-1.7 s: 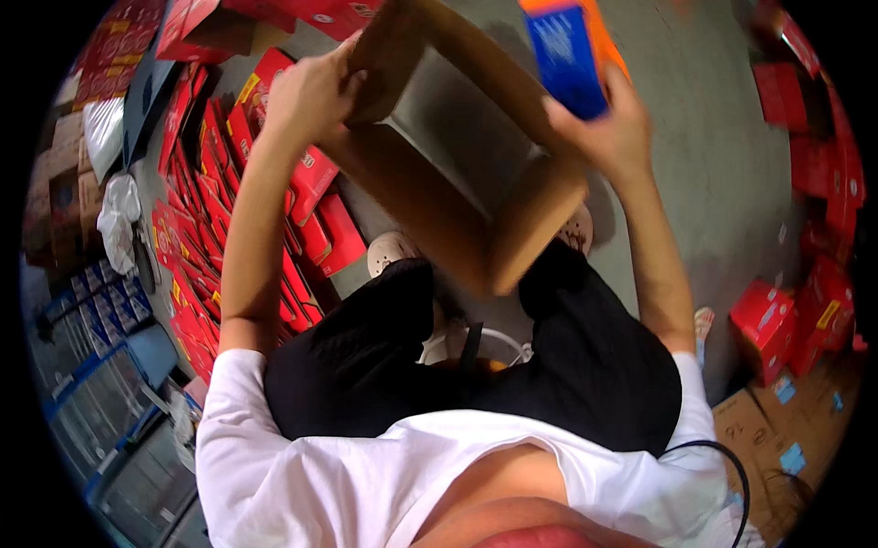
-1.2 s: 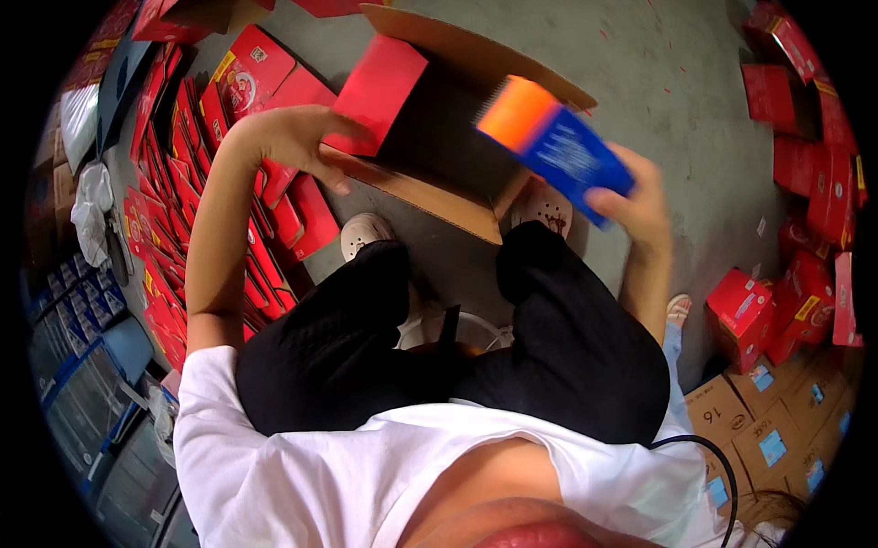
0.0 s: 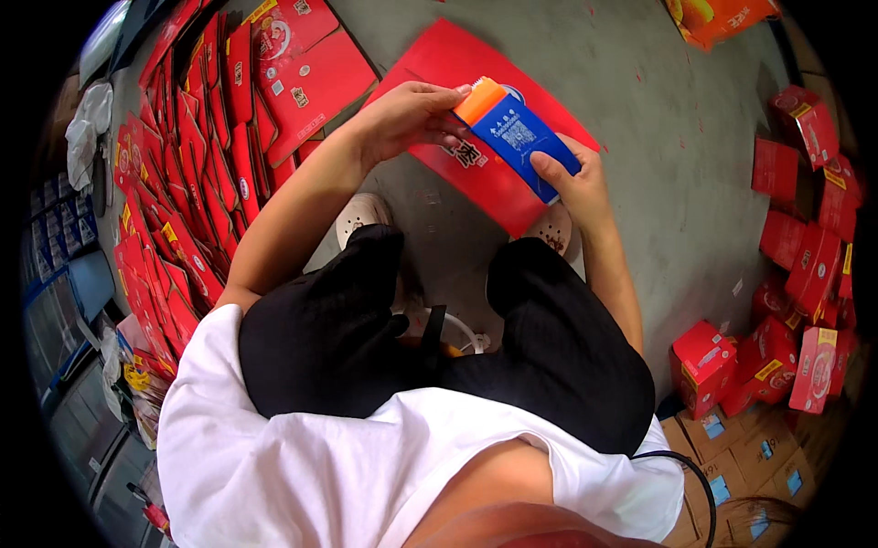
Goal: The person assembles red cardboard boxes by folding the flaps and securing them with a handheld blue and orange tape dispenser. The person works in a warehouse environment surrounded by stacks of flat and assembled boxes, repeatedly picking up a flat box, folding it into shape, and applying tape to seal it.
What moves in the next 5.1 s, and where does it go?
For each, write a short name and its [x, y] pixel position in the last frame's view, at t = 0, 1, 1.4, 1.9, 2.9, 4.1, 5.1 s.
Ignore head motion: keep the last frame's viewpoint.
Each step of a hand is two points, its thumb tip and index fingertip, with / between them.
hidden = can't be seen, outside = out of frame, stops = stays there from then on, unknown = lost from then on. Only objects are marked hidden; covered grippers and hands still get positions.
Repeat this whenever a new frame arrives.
blue and orange tape dispenser: [516, 134] [468, 103] [586, 231] [570, 224] [554, 193] [505, 155] [632, 216]
red cardboard box: [466, 123] [496, 141] [494, 138] [522, 142] outside outside outside
red cardboard box: [305, 66] [305, 66] [305, 66] [305, 66] [305, 66] [392, 112] [498, 146]
left hand: [465, 84]/[465, 97] [411, 58]/[410, 66] [405, 54]/[399, 59] [458, 91]/[418, 30] outside [351, 26]/[295, 19] [391, 175]/[443, 122]
right hand: [531, 154]/[526, 153] [482, 113]/[488, 126] [593, 241]/[592, 244] [570, 224]/[577, 234] [565, 196]/[566, 215] [484, 229]/[524, 180] [642, 277]/[644, 228]

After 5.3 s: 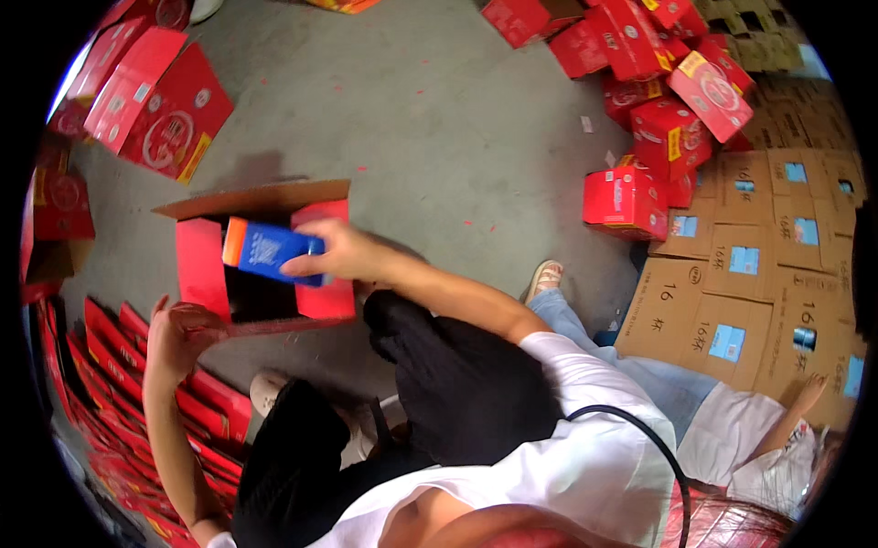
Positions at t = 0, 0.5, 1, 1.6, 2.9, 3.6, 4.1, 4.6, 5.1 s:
blue and orange tape dispenser: [272, 251] [273, 208] [265, 268] [200, 280] [376, 272] [242, 279] [370, 320] [429, 300] [455, 260]
red cardboard box: [263, 260] [277, 256] [287, 244] [283, 252] [263, 262] [222, 253] [223, 230] [174, 238] [96, 137]
left hand: [220, 353]/[215, 305] [198, 261]/[167, 249] [202, 272]/[191, 259] [159, 277]/[162, 277] [353, 270]/[285, 212] [173, 342]/[167, 327] [219, 325]/[161, 275] [135, 307]/[138, 324] [92, 225]/[102, 211]
right hand: [287, 275]/[288, 257] [290, 186]/[289, 194] [285, 274]/[290, 267] [209, 284]/[228, 275] [363, 277]/[382, 263] [258, 295]/[269, 269] [380, 356]/[408, 308] [423, 348]/[455, 287] [475, 284]/[491, 237]

